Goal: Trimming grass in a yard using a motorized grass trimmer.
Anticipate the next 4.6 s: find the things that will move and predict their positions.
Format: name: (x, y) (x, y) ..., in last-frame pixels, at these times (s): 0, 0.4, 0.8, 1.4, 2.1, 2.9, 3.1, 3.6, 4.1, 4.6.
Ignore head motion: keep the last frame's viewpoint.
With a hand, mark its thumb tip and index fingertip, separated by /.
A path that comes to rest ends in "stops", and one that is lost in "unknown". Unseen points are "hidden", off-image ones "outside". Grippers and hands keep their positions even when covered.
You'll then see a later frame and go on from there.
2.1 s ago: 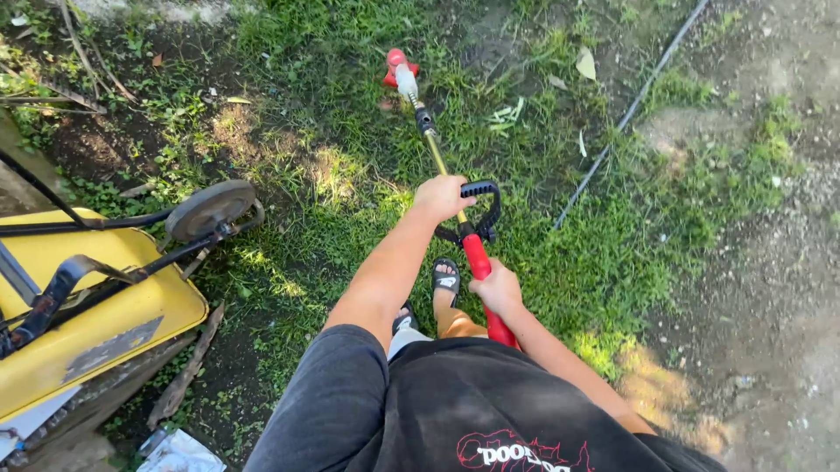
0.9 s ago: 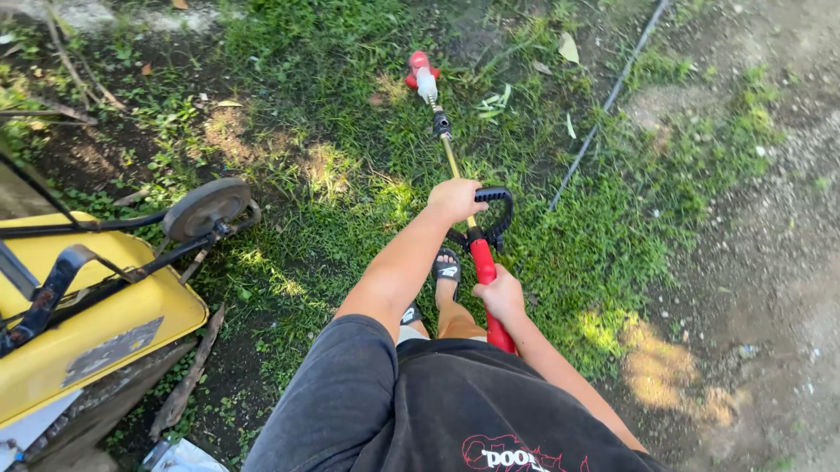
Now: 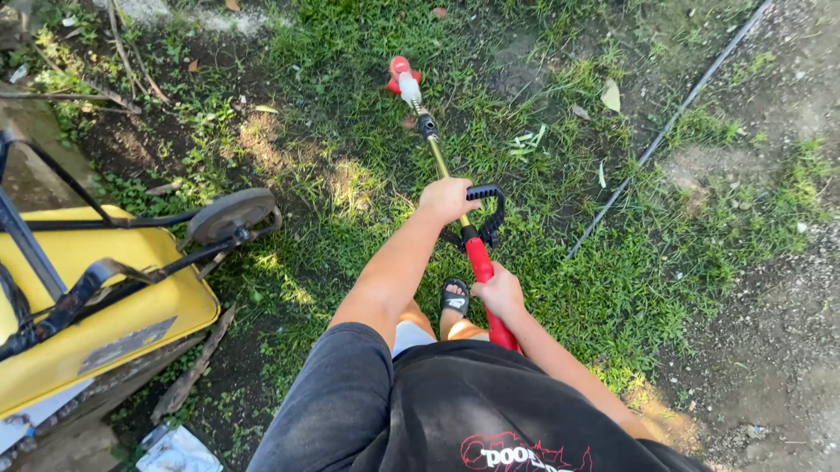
red grass trimmer with gold shaft: (465, 222) (472, 219) (447, 217) (445, 214) (447, 218) (445, 215) (440, 213) (415, 203) (371, 193) (386, 189)
left hand: (478, 208)/(465, 200) (483, 205)/(472, 197) (459, 205)/(448, 196) (457, 201)/(446, 192) (458, 204)/(447, 196) (457, 202)/(447, 192) (453, 200)/(442, 190) (425, 191)/(415, 183) (380, 178)/(369, 174) (393, 173)/(382, 167)
right hand: (474, 291)/(483, 274) (473, 287)/(483, 271) (453, 285)/(463, 271) (451, 282)/(462, 266) (455, 287)/(466, 270) (448, 283)/(460, 266) (442, 281)/(454, 265) (419, 272)/(432, 257) (386, 259)/(398, 242) (399, 253)/(409, 238)

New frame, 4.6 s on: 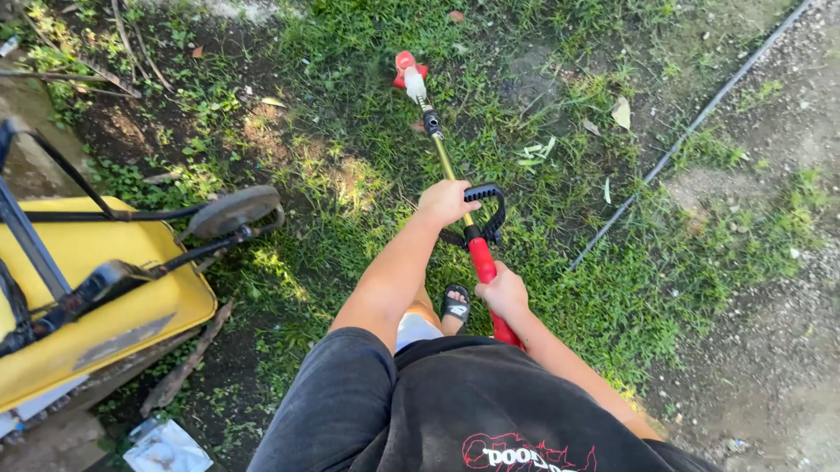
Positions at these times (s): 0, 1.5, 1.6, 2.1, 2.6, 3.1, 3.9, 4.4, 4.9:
red grass trimmer with gold shaft: (469, 222) (445, 219) (438, 219) (444, 217) (440, 221) (400, 236) (414, 254) (402, 276) (389, 237)
left hand: (479, 207)/(465, 199) (453, 204)/(440, 197) (446, 204)/(433, 196) (453, 201)/(440, 194) (447, 204)/(435, 199) (406, 217)/(395, 213) (421, 239)/(410, 233) (413, 260)/(403, 252) (401, 223)/(393, 213)
right hand: (479, 287)/(487, 271) (462, 286)/(470, 268) (456, 285)/(466, 269) (459, 283)/(467, 263) (458, 285)/(468, 269) (433, 292)/(438, 273) (428, 322)/(439, 303) (411, 342)/(423, 325) (384, 293)/(401, 280)

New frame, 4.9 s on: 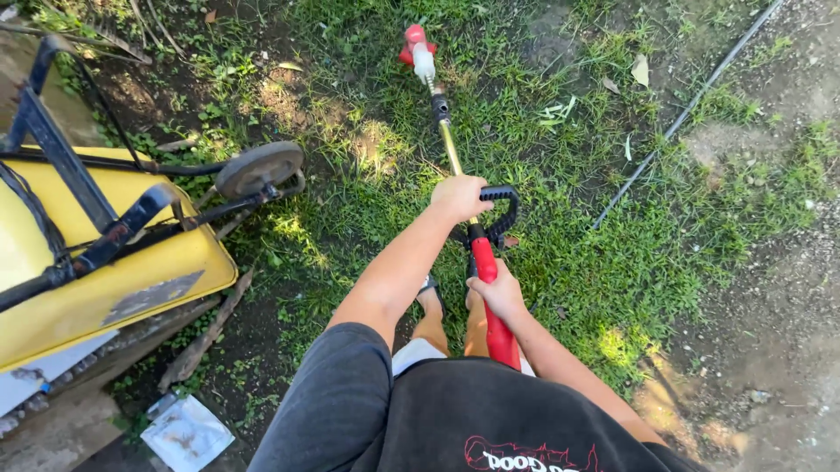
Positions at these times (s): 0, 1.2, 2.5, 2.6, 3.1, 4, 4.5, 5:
red grass trimmer with gold shaft: (474, 222) (473, 180) (450, 167) (451, 162) (449, 154) (436, 149) (455, 139) (527, 137)
left hand: (491, 208)/(480, 197) (501, 273)/(475, 230) (467, 237)/(437, 232) (466, 236)/(437, 233) (451, 219)/(437, 220) (427, 214)/(450, 224) (436, 204)/(461, 217) (487, 194)/(503, 211)
right hand: (471, 280)/(483, 266) (462, 148)/(480, 153) (436, 135)/(454, 139) (436, 131)/(454, 137) (432, 122)/(453, 128) (422, 116)/(439, 118) (450, 103)/(468, 111) (538, 99)/(552, 113)

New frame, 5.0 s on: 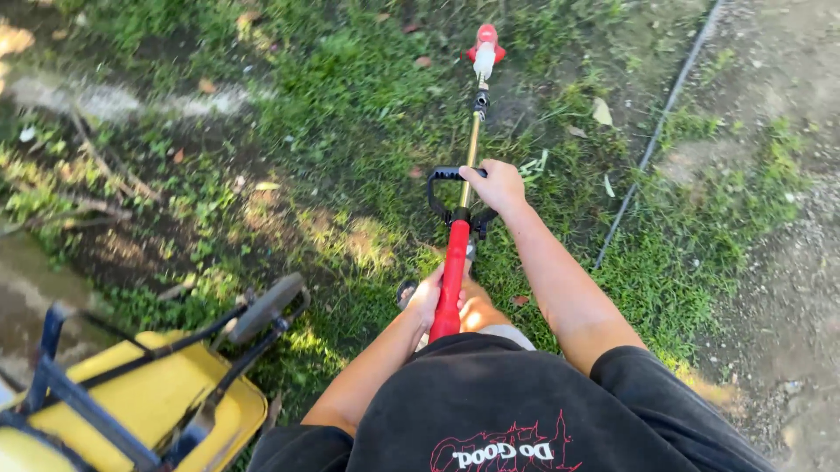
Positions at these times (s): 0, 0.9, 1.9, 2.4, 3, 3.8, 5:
red grass trimmer with gold shaft: (463, 203) (540, 173) (547, 174) (563, 170) (551, 158) (544, 148) (598, 170)
left hand: (442, 262)/(461, 275) (507, 231)/(528, 249) (512, 232)/(532, 252) (522, 227)/(541, 246) (515, 217)/(535, 236) (502, 202)/(517, 223) (545, 215)/(558, 238)
right hand: (461, 170)/(480, 176) (551, 130)/(555, 150) (550, 165)/(558, 157) (565, 156)/(578, 151) (553, 144)/(564, 139) (552, 132)/(559, 128) (608, 153)/(618, 153)

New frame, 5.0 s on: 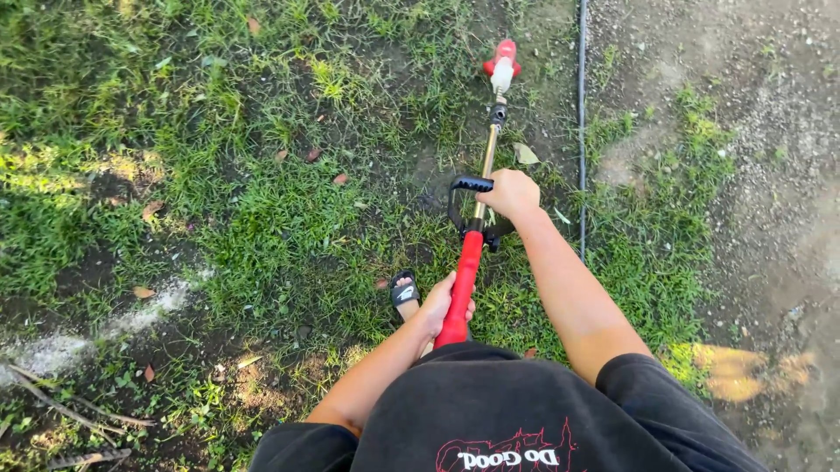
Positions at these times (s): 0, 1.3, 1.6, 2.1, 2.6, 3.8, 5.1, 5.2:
red grass trimmer with gold shaft: (479, 214) (412, 209) (422, 200) (436, 194) (390, 193) (465, 180) (408, 185) (420, 190)
left hand: (451, 271)/(472, 289) (403, 272)/(426, 284) (407, 262)/(431, 276) (421, 256)/(443, 269) (391, 257)/(414, 266) (447, 242)/(470, 256) (406, 251)/(431, 259) (415, 255)/(439, 265)
right hand: (477, 199)/(489, 193) (413, 192)/(419, 185) (423, 182)/(431, 176) (435, 174)/(444, 167) (387, 178)/(392, 169) (464, 163)/(470, 156) (404, 171)/(411, 162) (416, 175)/(423, 165)

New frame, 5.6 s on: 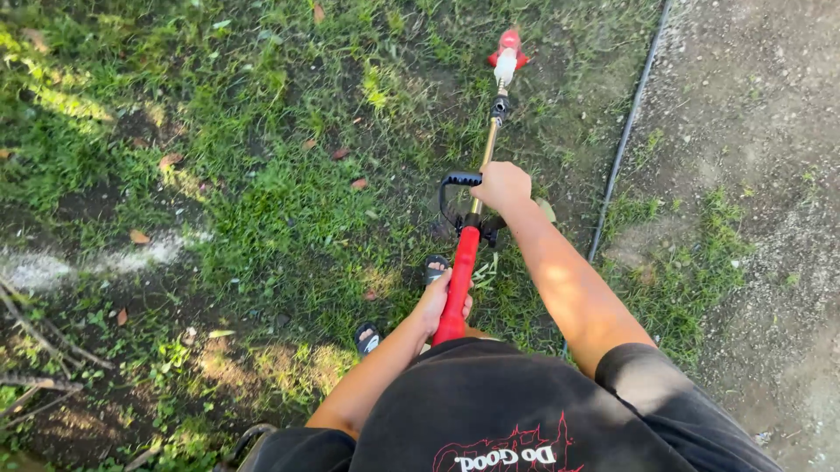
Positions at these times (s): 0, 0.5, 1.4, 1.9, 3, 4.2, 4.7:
red grass trimmer with gold shaft: (475, 210) (406, 230) (380, 253) (421, 269) (380, 266) (333, 295) (383, 290)
left hand: (448, 269)/(470, 285) (396, 293)/(418, 304) (375, 316)/(399, 328) (408, 329)/(430, 344) (381, 329)/(406, 338) (354, 354)/(379, 355) (383, 350)/(410, 360)
right hand: (475, 192)/(484, 184) (402, 215)/(410, 206) (370, 242)/(381, 231) (414, 255)/(424, 246) (374, 254)/(380, 243) (322, 285)/(325, 273) (374, 276)/(379, 266)

